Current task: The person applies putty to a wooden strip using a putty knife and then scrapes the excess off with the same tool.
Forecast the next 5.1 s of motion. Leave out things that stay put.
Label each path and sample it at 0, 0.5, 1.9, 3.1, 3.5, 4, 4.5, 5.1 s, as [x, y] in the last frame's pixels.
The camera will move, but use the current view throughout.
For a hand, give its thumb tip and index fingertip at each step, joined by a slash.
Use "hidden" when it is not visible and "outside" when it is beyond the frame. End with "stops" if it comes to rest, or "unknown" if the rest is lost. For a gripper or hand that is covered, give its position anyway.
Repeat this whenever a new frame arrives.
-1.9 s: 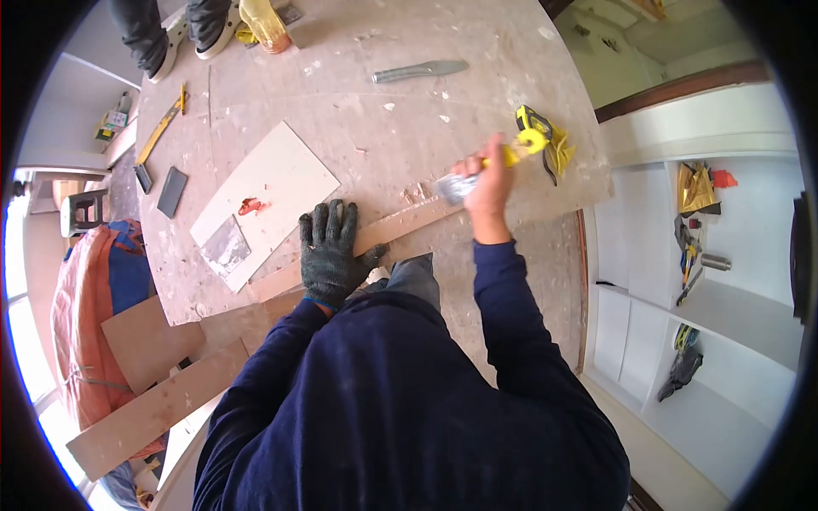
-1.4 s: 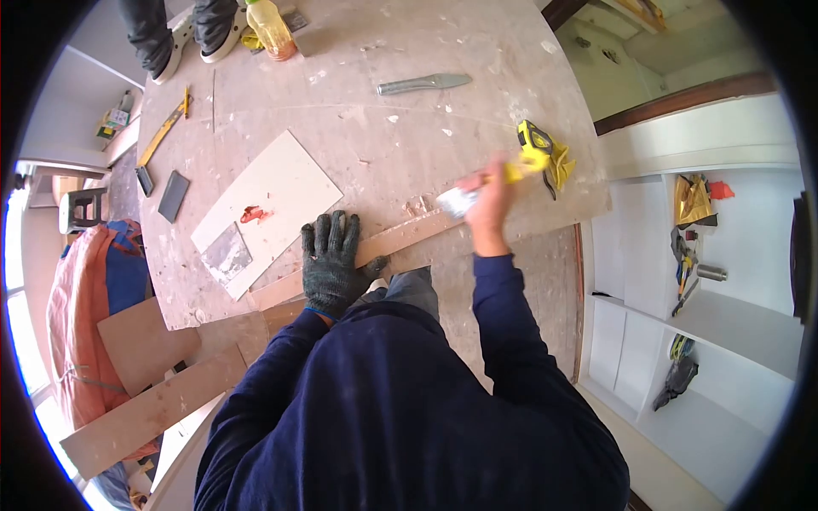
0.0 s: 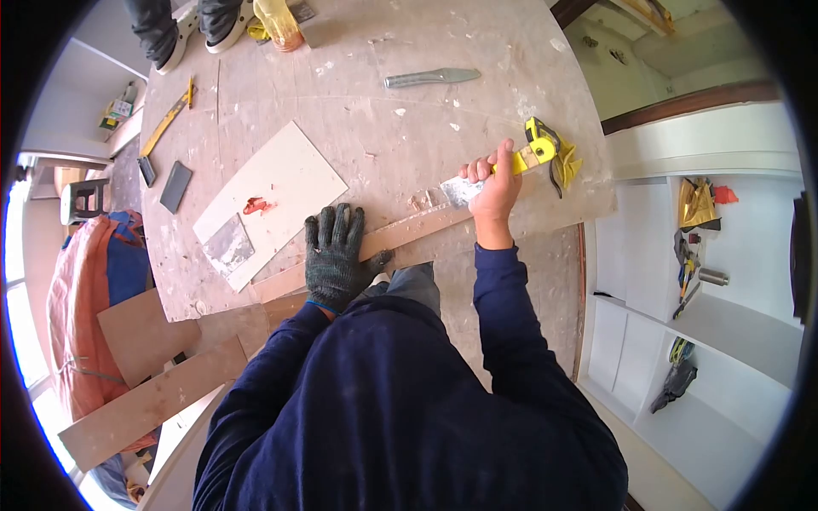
yellow-handled putty knife: [498, 170] [492, 167] [449, 185] [465, 182] [447, 191] [492, 184] [543, 171] [517, 185]
long wooden strip: hidden [406, 229] hidden [401, 231] [397, 234] [408, 229] [409, 230] [382, 241]
right hand: [498, 143]/[487, 167] [495, 139]/[484, 164] [451, 155]/[444, 181] [473, 155]/[459, 176] [456, 160]/[445, 185] [495, 156]/[484, 177] [563, 145]/[543, 161] [520, 156]/[514, 173]

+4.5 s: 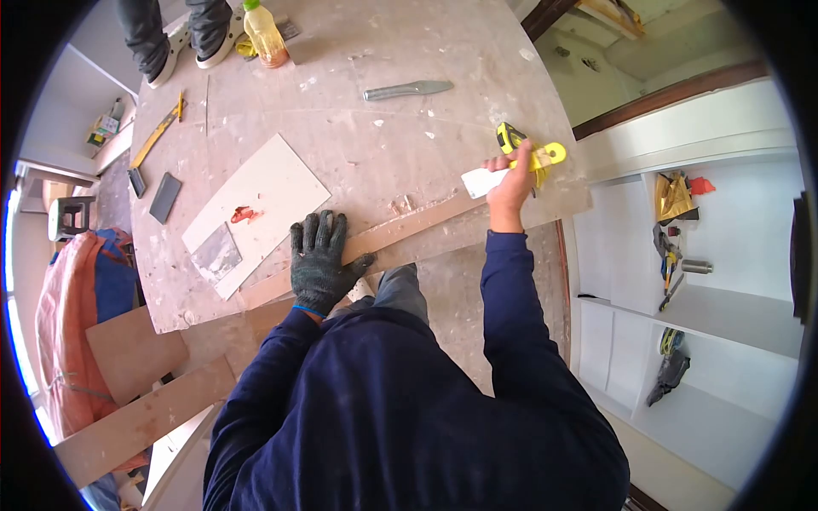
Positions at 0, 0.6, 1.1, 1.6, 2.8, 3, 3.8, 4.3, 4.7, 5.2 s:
yellow-handled putty knife: [514, 169] [491, 186] [461, 172] [343, 267] [511, 201] [517, 197] [505, 181] [426, 205] [517, 182] [538, 176]
long wooden strip: [390, 231] [365, 244] [354, 248] [361, 243] [363, 248] [364, 248] [367, 246] [356, 252] [358, 244] [377, 235]
left hand: [368, 257]/[340, 216] [442, 271]/[448, 227] [311, 283]/[285, 252] [311, 283]/[288, 253] [315, 287]/[292, 263] [314, 287]/[293, 267] [312, 286]/[295, 270] [310, 286]/[292, 273] [308, 283]/[287, 262] [320, 276]/[295, 247]
right hand: [531, 142]/[513, 159] [492, 158]/[488, 175] [456, 147]/[454, 162] [321, 285]/[333, 273] [536, 179]/[510, 184] [547, 177]/[518, 182] [508, 157]/[499, 167] [419, 180]/[416, 187] [524, 154]/[513, 161] [542, 146]/[528, 154]

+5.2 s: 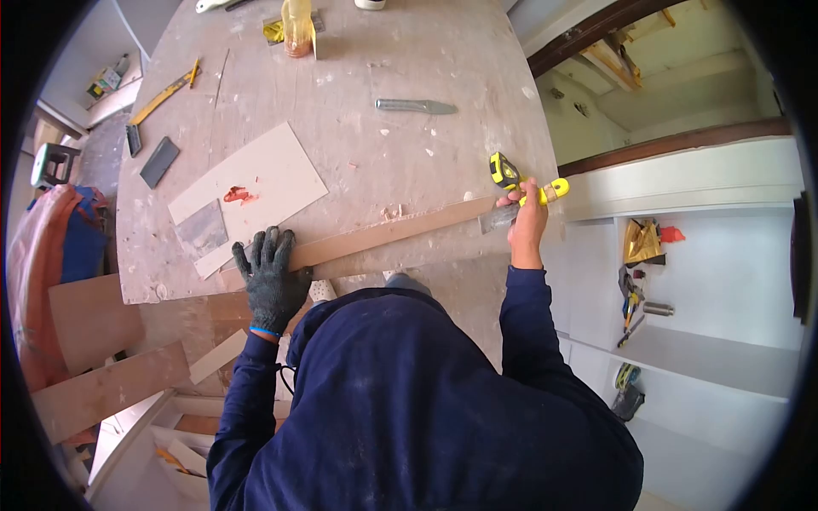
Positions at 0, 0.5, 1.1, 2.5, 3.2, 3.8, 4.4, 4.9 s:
yellow-handled putty knife: [525, 204] [516, 202] [524, 169] [454, 132] [387, 158] [374, 167] [386, 155] [477, 113]
long wooden strip: [372, 236] [397, 220] [418, 205] [357, 219] [357, 219] [353, 218] [355, 218] [364, 211]
left hand: [307, 269]/[288, 235] [373, 245]/[356, 205] [367, 228]/[363, 204] [307, 209]/[274, 206] [299, 214]/[271, 208] stops
right hand: [534, 178]/[520, 184] [504, 182]/[499, 194] [524, 147]/[505, 144] [457, 98]/[450, 117] [382, 120]/[380, 146] [364, 132]/[365, 159] [380, 122]/[377, 150] [493, 81]/[479, 99]

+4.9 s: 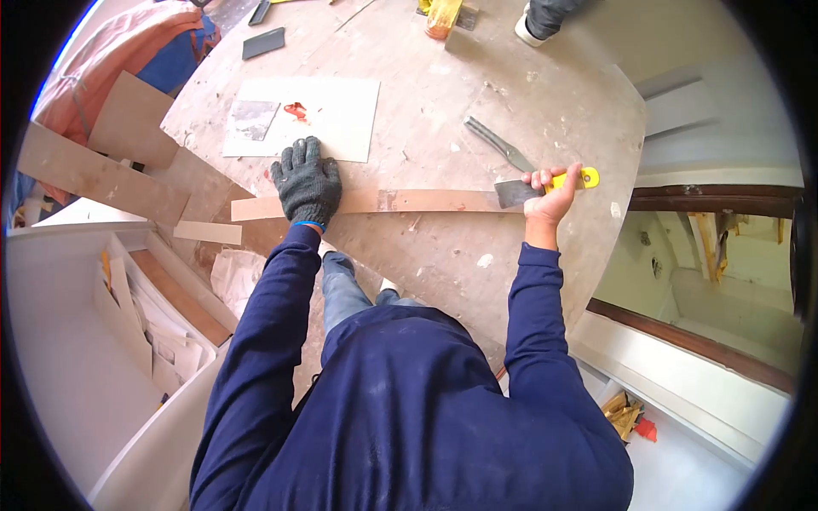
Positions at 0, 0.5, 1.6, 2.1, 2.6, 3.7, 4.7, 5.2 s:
yellow-handled putty knife: [547, 185] [572, 202] [508, 190] [546, 203] [539, 207] [376, 199] [403, 221] [331, 238]
long wooden strip: [383, 201] [388, 199] [388, 199] [368, 200] [370, 203] [334, 202] [352, 201] [354, 200]
left hand: [328, 162]/[310, 140] [330, 162]/[313, 141] [331, 161]/[313, 139] [331, 160]/[309, 139] [235, 181]/[217, 169] [235, 221]/[237, 196] [245, 225]/[242, 194] [245, 225]/[243, 193]
right hand: [583, 165]/[557, 174] [606, 190]/[581, 193] [529, 166]/[508, 178] [561, 188]/[550, 185] [533, 198]/[537, 192] [354, 190]/[369, 184] [386, 218]/[396, 210] [318, 238]/[328, 225]

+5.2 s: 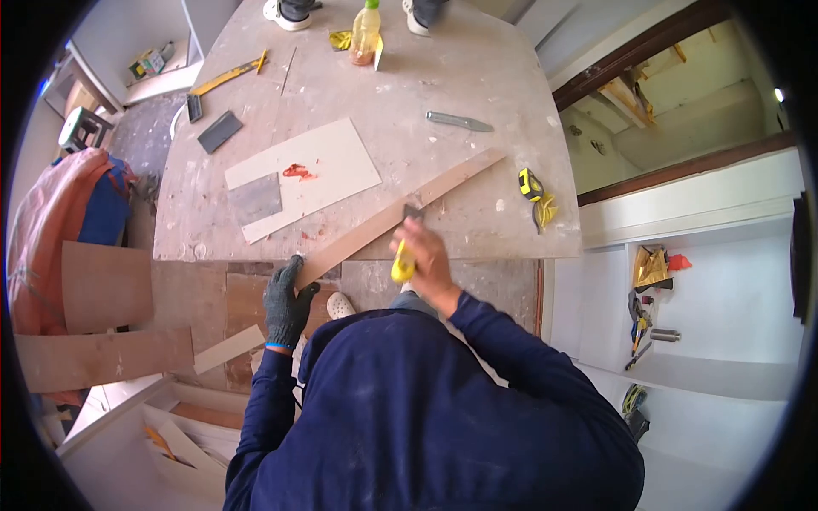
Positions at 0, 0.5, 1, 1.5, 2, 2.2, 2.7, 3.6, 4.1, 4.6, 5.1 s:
yellow-handled putty knife: [408, 243] [412, 228] [412, 218] [512, 175] [480, 159] [457, 159] [452, 147] [452, 136] [446, 144] [470, 130] [446, 140]
long wooden strip: [400, 210] [399, 210] [396, 213] [406, 202] [398, 199] [398, 197] [394, 200] [409, 189] stops
left hand: [315, 286]/[298, 260] [315, 288]/[299, 261] [315, 287]/[298, 261] [306, 279]/[307, 273] [288, 258]/[305, 275] [294, 259]/[303, 278] [286, 258]/[303, 278] [406, 209]/[372, 165] stops
right hand: [396, 250]/[401, 235] [399, 237]/[404, 220] [398, 232]/[402, 216] [502, 165]/[502, 162] [473, 151]/[470, 151] [447, 156]/[446, 154] [442, 144]/[438, 145] [453, 112]/[450, 132] [446, 118]/[443, 140] [482, 107]/[472, 127] [450, 115]/[445, 138]

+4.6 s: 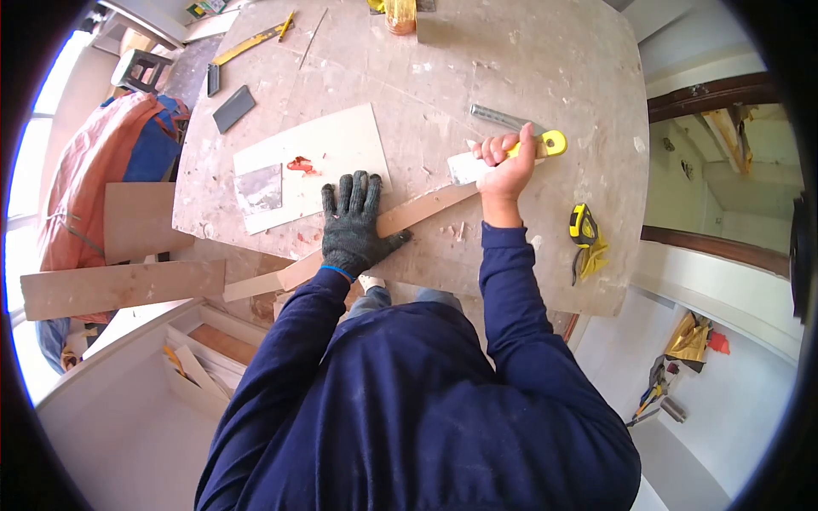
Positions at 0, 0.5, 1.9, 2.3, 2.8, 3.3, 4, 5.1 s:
yellow-handled putty knife: [507, 155] [470, 164] [478, 149] [498, 147] [469, 153] [467, 158] [457, 156] [478, 147]
right hand: [532, 126]/[510, 151] [482, 131]/[470, 159] [495, 121]/[477, 147] [512, 120]/[491, 144] [483, 120]/[466, 147] [476, 127]/[461, 153] [466, 122]/[455, 152] [494, 116]/[477, 143]

